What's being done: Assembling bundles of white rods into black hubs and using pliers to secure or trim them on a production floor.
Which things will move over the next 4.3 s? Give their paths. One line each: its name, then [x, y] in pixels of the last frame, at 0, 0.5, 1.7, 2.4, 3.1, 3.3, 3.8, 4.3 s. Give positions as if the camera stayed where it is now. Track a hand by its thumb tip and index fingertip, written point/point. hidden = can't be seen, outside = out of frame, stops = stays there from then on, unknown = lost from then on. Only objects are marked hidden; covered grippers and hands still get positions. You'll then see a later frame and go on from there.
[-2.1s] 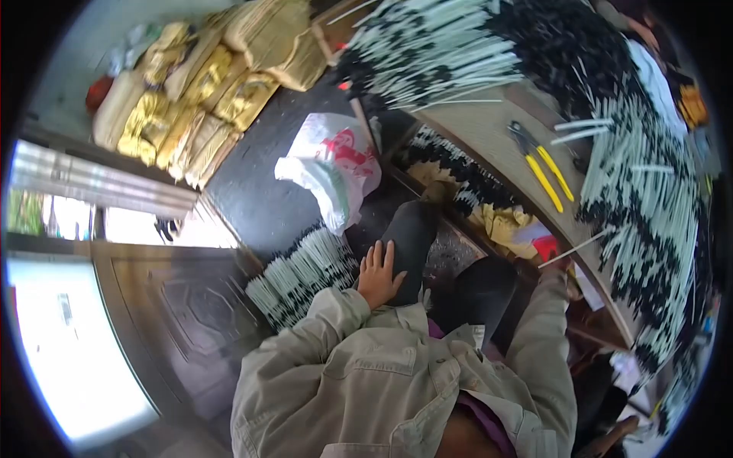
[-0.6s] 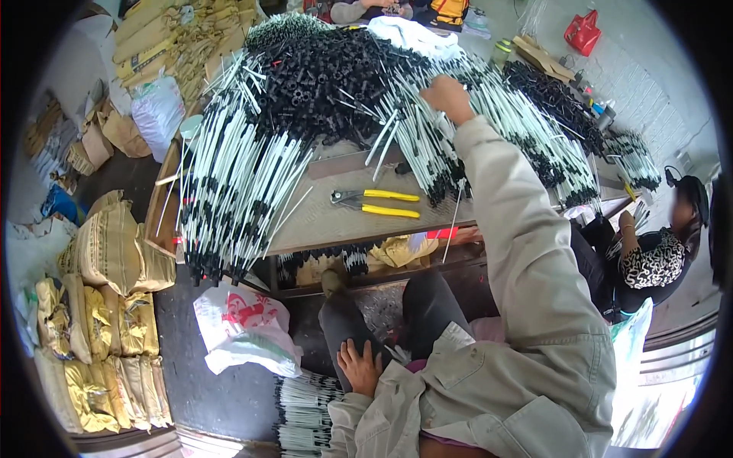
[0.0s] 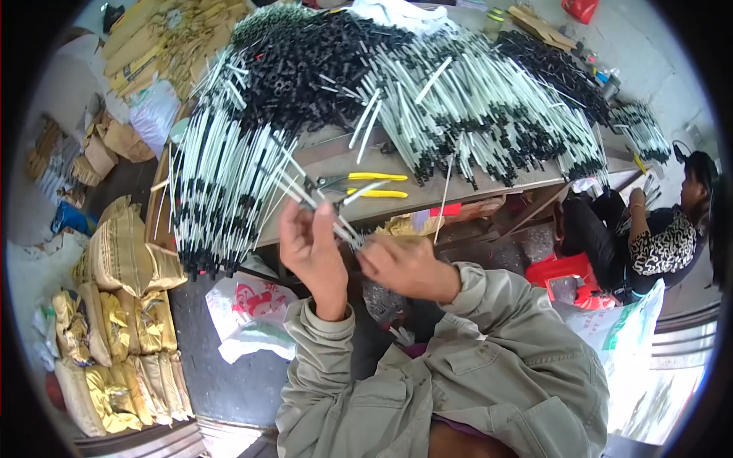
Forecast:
bundle of white rods with black tips: [321, 208] [318, 240] [437, 251] [494, 174] [398, 195] [385, 206] [340, 178] [321, 173]
left hand: [323, 210]/[299, 194] [312, 231]/[308, 214] [443, 235]/[457, 247] [494, 110]/[497, 121] [400, 159]/[399, 156] [351, 166]/[345, 155] [317, 135]/[325, 133] [311, 134]/[298, 133]
right hand: [370, 257]/[374, 253] [459, 58]/[467, 53] [493, 13]/[503, 22] [551, 51]/[546, 53] [469, 142]/[461, 142] [445, 112]/[453, 121] [407, 180]/[393, 158] [407, 200]/[385, 174]

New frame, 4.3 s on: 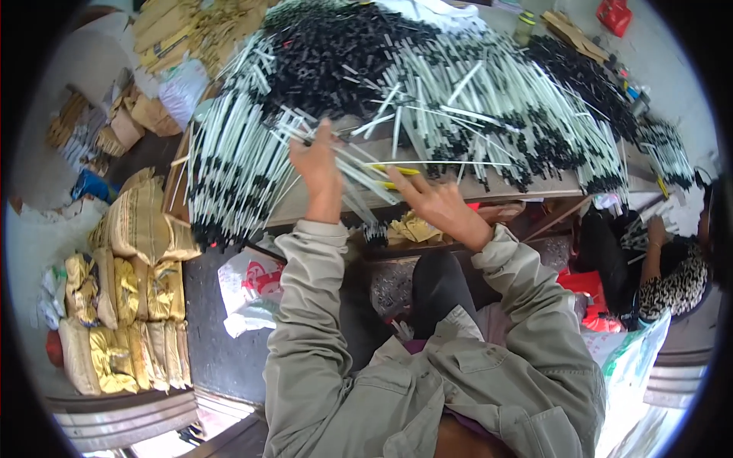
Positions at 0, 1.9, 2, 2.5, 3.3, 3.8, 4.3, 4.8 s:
bundle of white rods with black tips: [334, 160] [344, 257] [345, 254] [318, 227] [329, 232] [343, 251] [362, 238] [353, 236]
left hand: [328, 122]/[315, 120] [337, 247]/[356, 234] [340, 246]/[360, 237] [312, 206]/[329, 197] [325, 219]/[345, 208] [352, 236]/[369, 233] [361, 219]/[368, 208] [347, 209]/[353, 210]
right hand: [417, 194]/[396, 167] [430, 68]/[440, 64] [428, 66]/[438, 61] [481, 74]/[476, 77] [415, 76]/[422, 74] [421, 53]/[430, 56] [447, 94]/[443, 104] [389, 234]/[395, 229]

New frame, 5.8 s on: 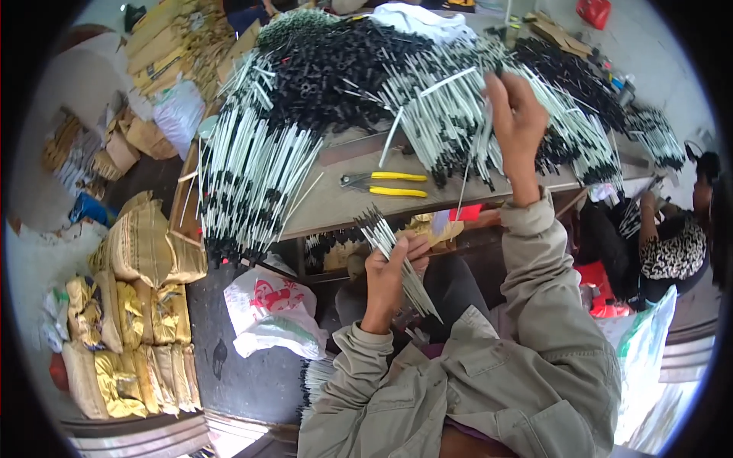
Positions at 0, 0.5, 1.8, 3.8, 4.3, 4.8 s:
bundle of white rods with black tips: [397, 260] [416, 235] [373, 266] [401, 270] [402, 277] [426, 272]
left hand: [399, 242]/[409, 237] [404, 215]/[416, 208] [383, 258]/[384, 245] [425, 274]/[427, 257] [421, 279]/[424, 259] [439, 277]/[443, 265]
right hand: [511, 87]/[511, 82] [463, 251]/[464, 239] [437, 84]/[437, 76] unknown

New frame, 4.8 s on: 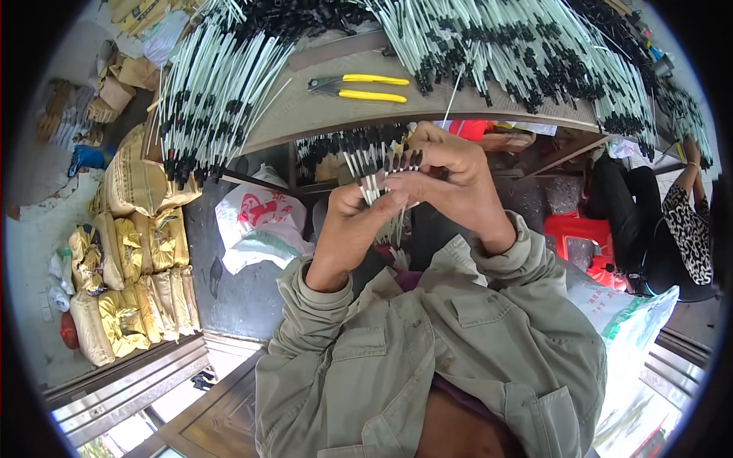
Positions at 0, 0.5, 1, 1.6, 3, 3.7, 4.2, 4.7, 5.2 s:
bundle of white rods with black tips: [384, 187] [388, 183] [384, 183] [381, 179] [330, 174] [314, 172] [302, 187] [311, 191] [268, 205]
left hand: [400, 195]/[409, 180] [401, 191]/[409, 172] [400, 187]/[413, 170] [398, 186]/[411, 166] [335, 161]/[345, 145] [314, 155]/[330, 143] [297, 165]/[313, 147] [336, 188]/[347, 163] [300, 207]/[307, 187]
right hand: [394, 187]/[411, 178] [395, 178]/[428, 174] [400, 176]/[411, 169] [399, 171]/[400, 164] [512, 4]/[512, 19] outside [381, 246]/[376, 211] [360, 205]/[365, 193] [364, 98]/[358, 77]

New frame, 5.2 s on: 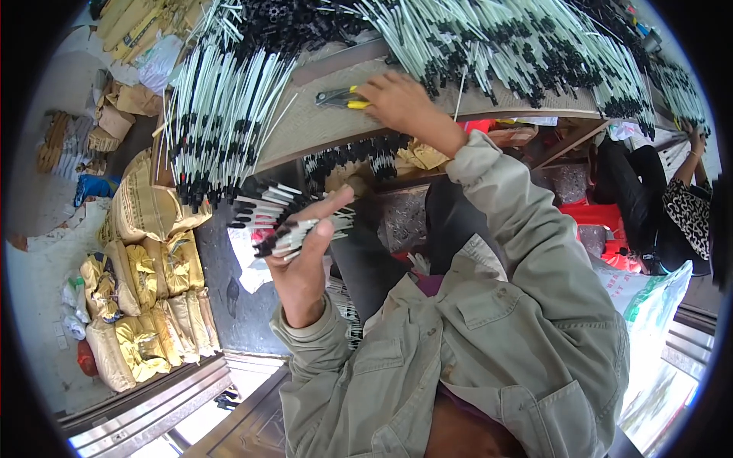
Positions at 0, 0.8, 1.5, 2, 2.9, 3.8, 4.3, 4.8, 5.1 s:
bundle of white rods with black tips: [292, 223] [277, 239] [376, 217] [347, 155] [330, 129] [329, 132] [323, 128] [324, 123] [316, 129]
yellow-handled pliers: [357, 98] [406, 93] stops
thin metal wire: hidden hidden hidden hidden hidden hidden hidden [362, 131] [353, 149]
left hand: [325, 223]/[329, 202] [304, 279]/[319, 212] [389, 279]/[420, 258] [365, 193]/[378, 170] [338, 135]/[354, 124] [346, 142]/[351, 124] [339, 135]/[347, 122] [338, 141]/[338, 124] [333, 138]/[338, 126]
right hand: [370, 108]/[362, 87] [402, 263]/[373, 282] [389, 98]/[338, 135] [353, 135]/[323, 116] [367, 30]/[367, 31] [316, 12]/[317, 13] [353, 75]/[349, 69] [361, 113]/[349, 100] [342, 29]/[344, 25]

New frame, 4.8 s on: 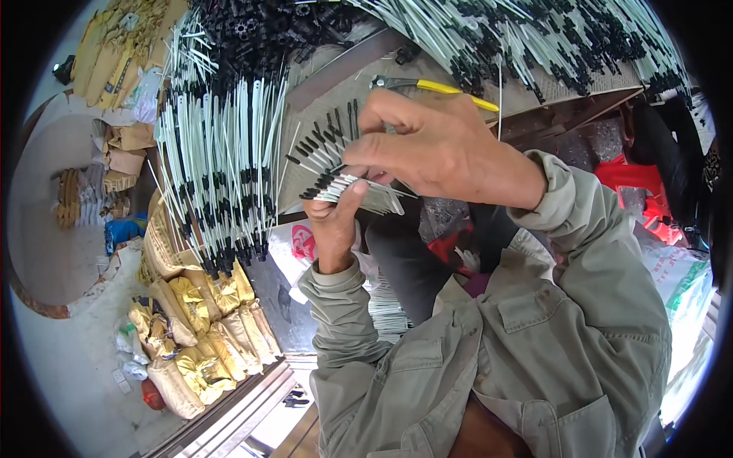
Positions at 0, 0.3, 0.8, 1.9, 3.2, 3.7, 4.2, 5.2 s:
thin metal wire: [392, 189] [383, 190] [391, 190] [385, 186] [376, 187] [374, 187] [371, 189] [364, 193]
left hand: [364, 188]/[359, 163] [356, 184]/[359, 163] [368, 178]/[374, 159] [360, 184]/[360, 159] [346, 192]/[348, 168] [339, 196]/[347, 171] [343, 188]/[349, 185] [346, 211]/[360, 176]
right hand: [385, 159]/[365, 153] [328, 40]/[330, 34] [332, 9]/[332, 10] [391, 155]/[359, 149] [382, 161]/[351, 160] [377, 162]/[352, 160] stops

